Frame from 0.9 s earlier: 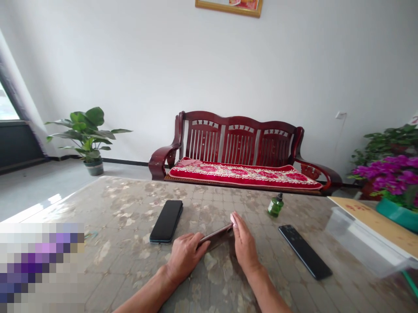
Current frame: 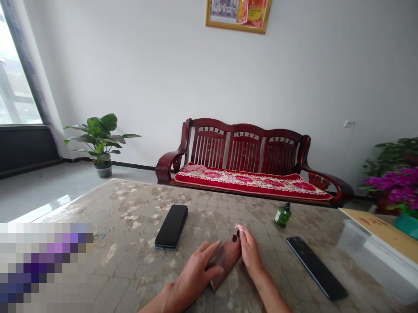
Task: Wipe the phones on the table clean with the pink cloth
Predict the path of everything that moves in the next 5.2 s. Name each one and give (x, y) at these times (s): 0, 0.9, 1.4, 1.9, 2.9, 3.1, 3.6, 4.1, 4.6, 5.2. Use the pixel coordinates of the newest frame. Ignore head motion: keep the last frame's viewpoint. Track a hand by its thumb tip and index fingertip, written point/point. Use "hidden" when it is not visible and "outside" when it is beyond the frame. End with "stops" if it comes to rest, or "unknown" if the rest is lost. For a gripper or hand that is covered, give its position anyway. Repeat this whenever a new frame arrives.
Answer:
small pink cloth: (240, 228) (225, 220) (224, 220) (225, 253) (225, 253) (227, 255) (230, 252) (229, 257) stops
left hand: (219, 271)/(223, 245) (218, 299)/(226, 260) (220, 298)/(224, 264) (224, 296)/(226, 265) (223, 291)/(224, 275) (223, 290)/(224, 276) unknown
right hand: (240, 229)/(235, 226) (224, 221)/(221, 220) (225, 221)/(221, 219) (231, 253)/(220, 251) (228, 254)/(219, 255) (231, 257)/(221, 259) (234, 254)/(223, 255) (232, 259)/(222, 261) (231, 255)/(222, 262) (238, 264)/(227, 253)

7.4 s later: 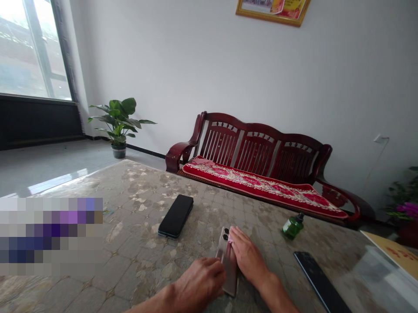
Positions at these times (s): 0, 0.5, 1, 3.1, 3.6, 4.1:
small pink cloth: (231, 237) (231, 240) (232, 252) (227, 254) (228, 260) (228, 253)
right hand: (233, 243)/(226, 232) (232, 246)/(226, 234) (242, 266)/(224, 251) (231, 267)/(220, 257) (232, 271)/(220, 259) (232, 261)/(222, 253)

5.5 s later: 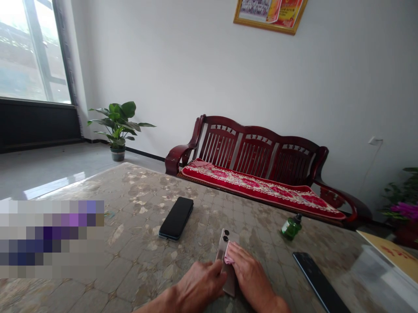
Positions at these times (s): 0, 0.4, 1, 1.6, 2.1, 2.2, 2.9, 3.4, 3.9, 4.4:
rose-gold phone: (226, 263) (227, 260) (225, 258) (221, 256) (220, 259) (220, 259) (221, 259) (222, 257) (223, 257) (224, 254)
small pink cloth: (229, 254) (229, 247) (229, 244) (234, 243) (234, 247) (235, 247) (243, 242) (228, 248) (228, 251) (232, 251)
right hand: (235, 260)/(224, 249) (235, 250)/(225, 242) (236, 251)/(225, 243) (238, 246)/(231, 241) (238, 251)/(232, 245) (238, 252)/(233, 246) (245, 244)/(239, 241) (235, 255)/(226, 243) (237, 258)/(228, 246) (239, 255)/(230, 245)

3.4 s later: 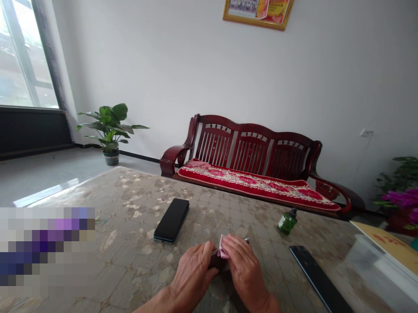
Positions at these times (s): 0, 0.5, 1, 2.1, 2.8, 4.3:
rose-gold phone: (218, 256) (219, 256) (220, 253) (220, 252) (223, 245) (226, 263)
small pink cloth: (223, 247) (223, 250) (228, 249) (228, 247) (245, 233) (236, 235)
left hand: (209, 270)/(213, 262) (211, 261)/(214, 261) (209, 261)/(213, 260) (209, 259)/(211, 258) (207, 258)/(209, 255) outside/(234, 273)
right hand: (230, 254)/(222, 242) (232, 256)/(223, 245) (235, 253)/(226, 244) (239, 249)/(230, 239) (247, 236)/(242, 232) (239, 235)/(233, 234)

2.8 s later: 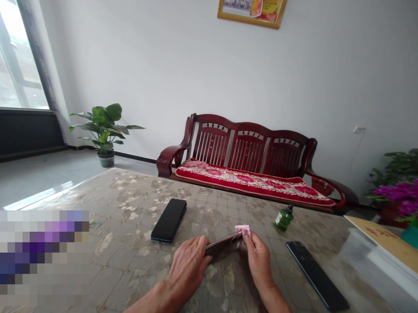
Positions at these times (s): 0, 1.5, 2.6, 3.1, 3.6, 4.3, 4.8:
rose-gold phone: (221, 243) (224, 261) (221, 254) stops
small pink cloth: (242, 230) (234, 233) (220, 229) (219, 237) (221, 233) (222, 251) (218, 251)
left hand: (205, 257)/(207, 254) outside/(232, 271) (225, 295)/(229, 264) (227, 296)/(229, 266) (227, 298)/(229, 269) (222, 287)/(222, 280) (222, 286)/(220, 281)
right hand: (245, 234)/(239, 230) (237, 233)/(231, 233) (223, 227)/(217, 232) (226, 239)/(216, 238) (225, 240)/(214, 234) (231, 255)/(216, 249) (224, 257)/(213, 251)

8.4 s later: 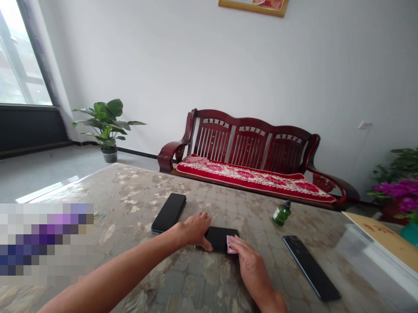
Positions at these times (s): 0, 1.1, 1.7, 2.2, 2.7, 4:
rose-gold phone: (218, 239) (217, 246) stops
small pink cloth: (231, 244) (210, 238) (214, 241) (221, 250) (221, 251) (221, 238)
left hand: (206, 251)/(209, 229) (214, 278)/(206, 249) (219, 282)/(218, 261) (218, 282)/(218, 271) (220, 282)/(218, 270) (210, 274)/(206, 256)
right hand: (238, 250)/(225, 243) (219, 246)/(205, 236) (222, 247)/(207, 238) (229, 257)/(214, 245) (229, 258)/(214, 245) (228, 242)/(218, 236)

